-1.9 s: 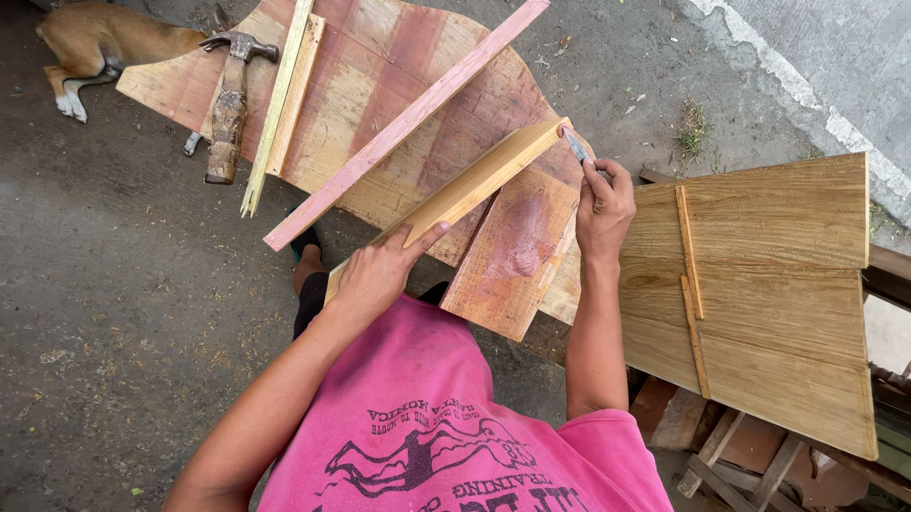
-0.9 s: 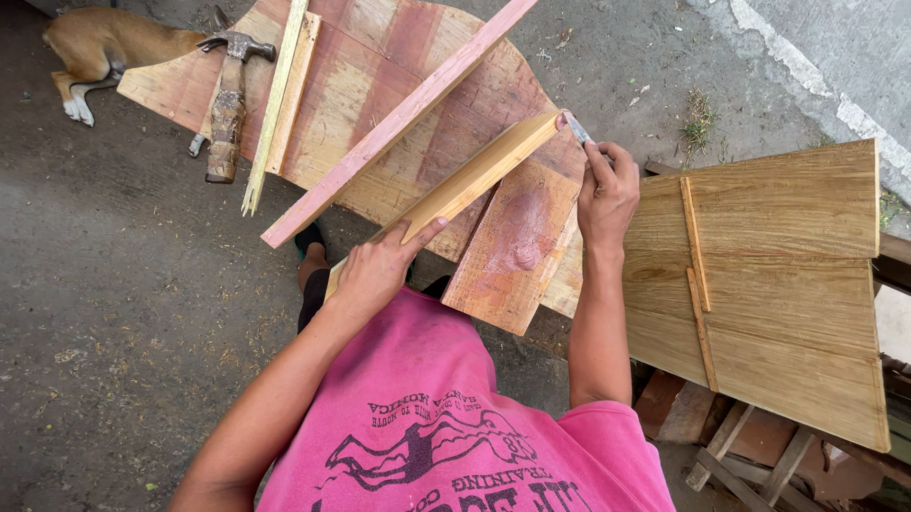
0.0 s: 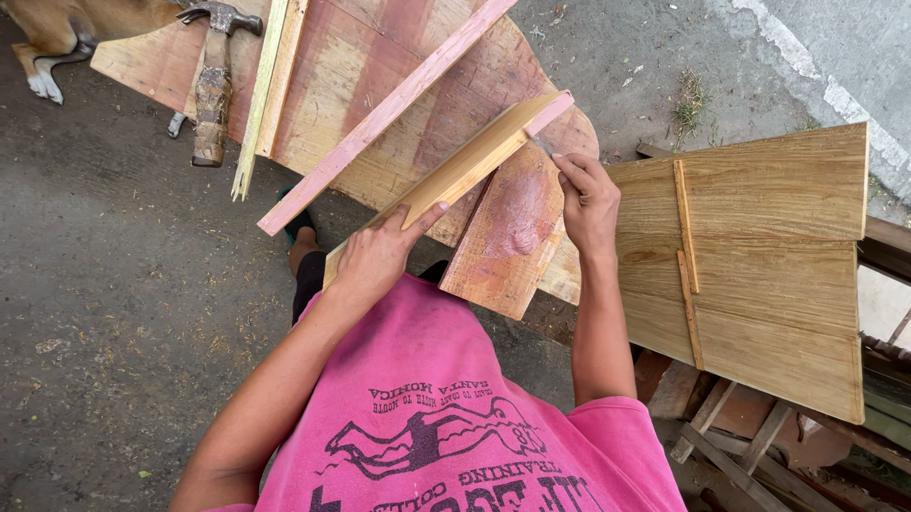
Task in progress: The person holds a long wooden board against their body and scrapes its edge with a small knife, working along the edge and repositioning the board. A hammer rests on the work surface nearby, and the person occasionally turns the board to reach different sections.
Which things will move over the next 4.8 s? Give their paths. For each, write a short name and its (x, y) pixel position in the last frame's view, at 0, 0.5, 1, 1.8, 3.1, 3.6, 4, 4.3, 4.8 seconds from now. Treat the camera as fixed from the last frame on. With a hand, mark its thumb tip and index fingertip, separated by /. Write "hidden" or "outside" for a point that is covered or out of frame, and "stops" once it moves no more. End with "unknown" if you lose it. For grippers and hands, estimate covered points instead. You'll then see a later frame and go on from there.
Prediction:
wooden board with pink paste on its edge: (455, 178) (456, 177) (456, 178) (455, 180) (453, 183) (458, 187) (472, 162) (463, 152) (446, 172)
small knife: (548, 149) (581, 140) (584, 121) (521, 174) (511, 182) (520, 182) (560, 243) (519, 270) (504, 281)
left hand: (397, 240)/(442, 199) (395, 239)/(442, 199) (397, 240)/(445, 199) (399, 245)/(450, 201) (403, 248)/(449, 205) (415, 251)/(459, 215) (398, 244)/(393, 207) (387, 234)/(387, 189) (361, 262)/(347, 231)
right hand: (563, 171)/(559, 152) (585, 170)/(586, 149) (590, 141)/(588, 121) (523, 209)/(523, 189) (532, 206)/(522, 189) (548, 168)/(545, 159) (561, 265)/(567, 248) (524, 296)/(526, 279) (515, 294)/(513, 277)

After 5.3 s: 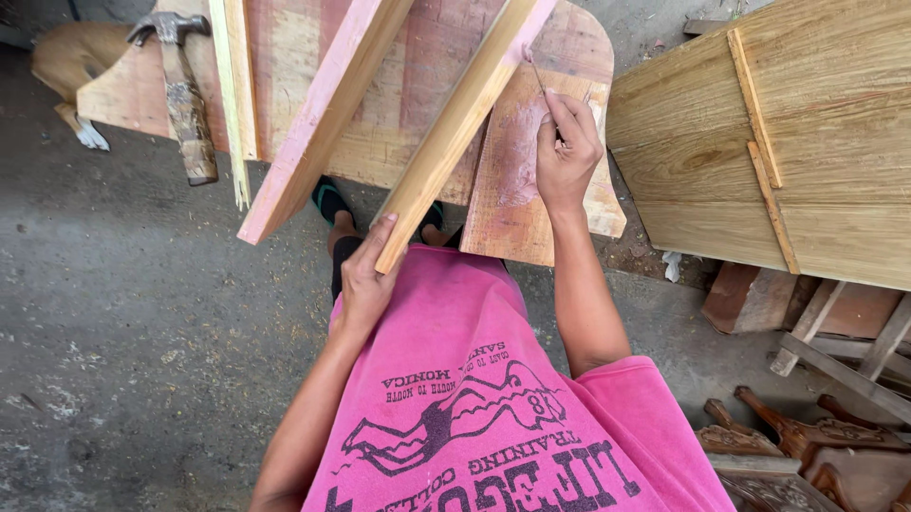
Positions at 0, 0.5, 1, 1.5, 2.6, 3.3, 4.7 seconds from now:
small knife: (542, 88) (550, 89) (527, 93) (505, 122) (494, 141) (501, 131) (478, 192)
right hand: (550, 117)/(549, 90) (567, 129)/(566, 102) (555, 123)/(542, 99) (517, 158)/(512, 137) (523, 175)/(509, 156) (520, 169)/(515, 144) (515, 206)/(500, 186)

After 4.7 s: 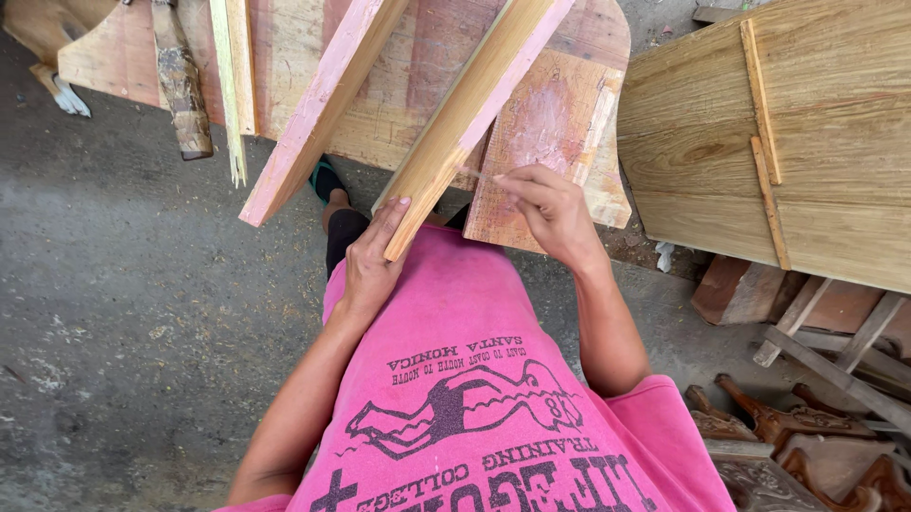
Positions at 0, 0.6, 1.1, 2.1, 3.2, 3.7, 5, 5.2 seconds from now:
small knife: (487, 176) (540, 192) (548, 202) (483, 141) (473, 176) (503, 174) (483, 176) (493, 179)
left hand: (406, 235)/(402, 196) (395, 240)/(392, 191) (405, 238)/(402, 190) (404, 234)/(403, 186) (404, 236)/(407, 187) (409, 233)/(407, 183) (413, 235)/(416, 179) (416, 236)/(417, 181)
right hand: (524, 193)/(510, 172) (549, 230)/(548, 204) (556, 225)/(554, 198) (493, 184)/(490, 159) (479, 217)/(478, 197) (507, 202)/(510, 182) (498, 215)/(492, 192) (507, 211)/(500, 188)

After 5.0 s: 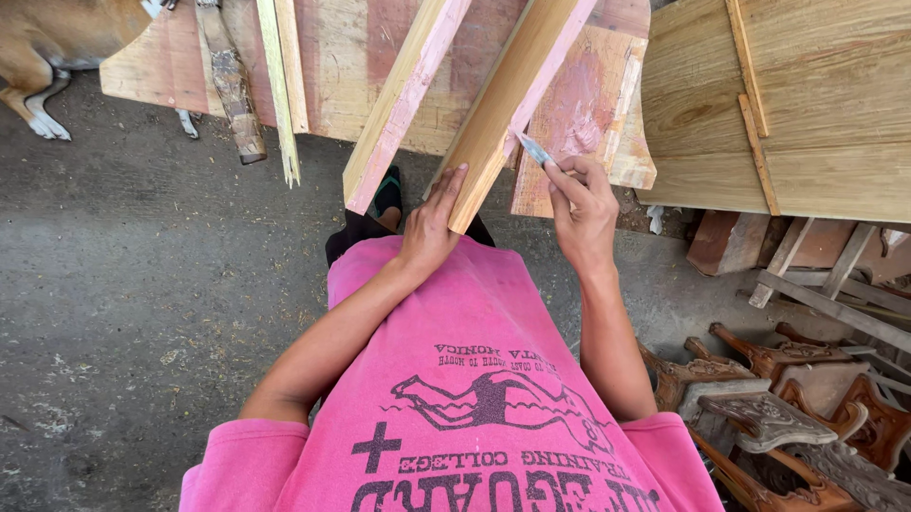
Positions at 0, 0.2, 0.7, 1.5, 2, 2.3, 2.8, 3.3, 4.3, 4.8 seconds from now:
wooden board with pink paste on its edge: (527, 68) (525, 69) (517, 84) (509, 94) (510, 94) (509, 96) (519, 90) (528, 66) (530, 67) (531, 60)
small knife: (537, 151) (546, 153) (507, 180) (501, 185) (515, 188) (514, 161) (531, 172) (575, 50) (602, 55) (594, 139)
right hand: (552, 187)/(547, 165) (561, 182)/(555, 160) (541, 208)/(527, 188) (530, 220)/(517, 197) (541, 224)/(533, 200) (540, 193)/(527, 169) (563, 204)/(548, 181) (596, 89)/(587, 63) (608, 90)/(611, 65) (603, 157)/(601, 139)

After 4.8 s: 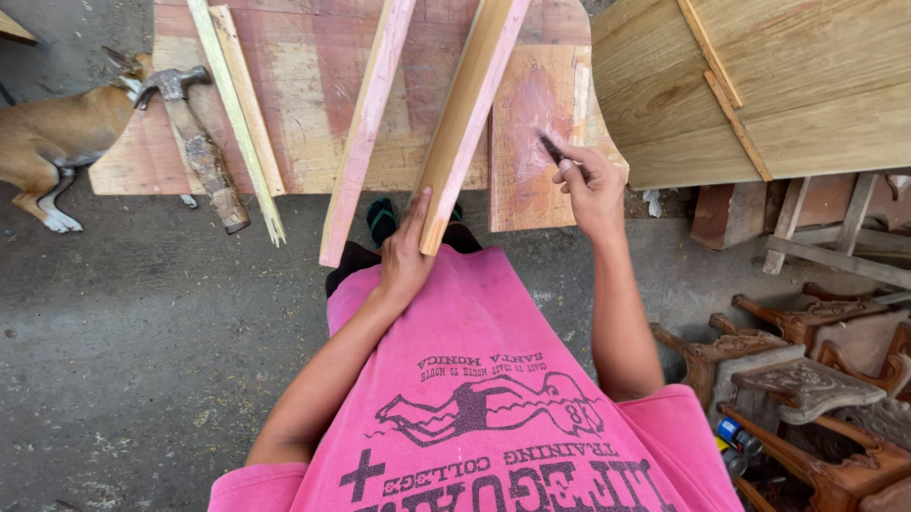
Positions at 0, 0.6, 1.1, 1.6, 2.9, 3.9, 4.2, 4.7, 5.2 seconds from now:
wooden board with pink paste on its edge: (478, 88) (468, 91) (467, 89) (469, 85) (469, 85) (482, 47) (461, 58) (470, 52) (483, 53)
small knife: (552, 149) (545, 168) (543, 168) (489, 201) (456, 204) (462, 209) (461, 194) (475, 182) (473, 171)
left hand: (432, 234)/(423, 187) (426, 228)/(418, 178) (428, 227)/(416, 179) (427, 226)/(412, 173) (433, 221)/(420, 171) (441, 210)/(421, 161) (432, 201)/(414, 147) (428, 201)/(412, 144) (435, 210)/(420, 155)
right hand: (564, 164)/(558, 148) (552, 185)/(552, 158) (549, 182)/(550, 156) (505, 219)/(497, 203) (473, 232)/(463, 214) (491, 233)/(478, 214) (475, 201)/(469, 184) (490, 203)/(485, 184) (496, 199)/(489, 181)

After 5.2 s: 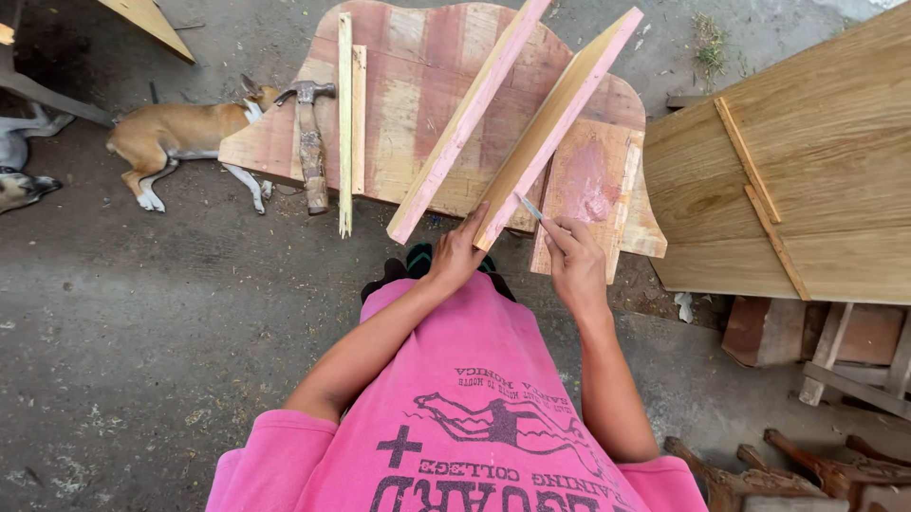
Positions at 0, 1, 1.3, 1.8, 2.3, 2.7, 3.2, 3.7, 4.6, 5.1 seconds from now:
wooden board with pink paste on its edge: (558, 121) (547, 124) (545, 125) (555, 125) (547, 128) (542, 130) (557, 127) (546, 140) (537, 154) (543, 156)
small knife: (532, 209) (508, 242) (511, 252) (528, 241) (521, 259) (546, 245) (547, 237) (532, 227) (512, 268) (504, 272)
right hand: (549, 237)/(546, 220) (527, 270)/(521, 252) (528, 280)/(522, 261) (539, 263)/(538, 246) (535, 288)/(533, 270) (555, 267)/(553, 256) (557, 264)/(553, 242) (553, 255)/(544, 235) (532, 298)/(526, 278) (527, 302)/(514, 279)

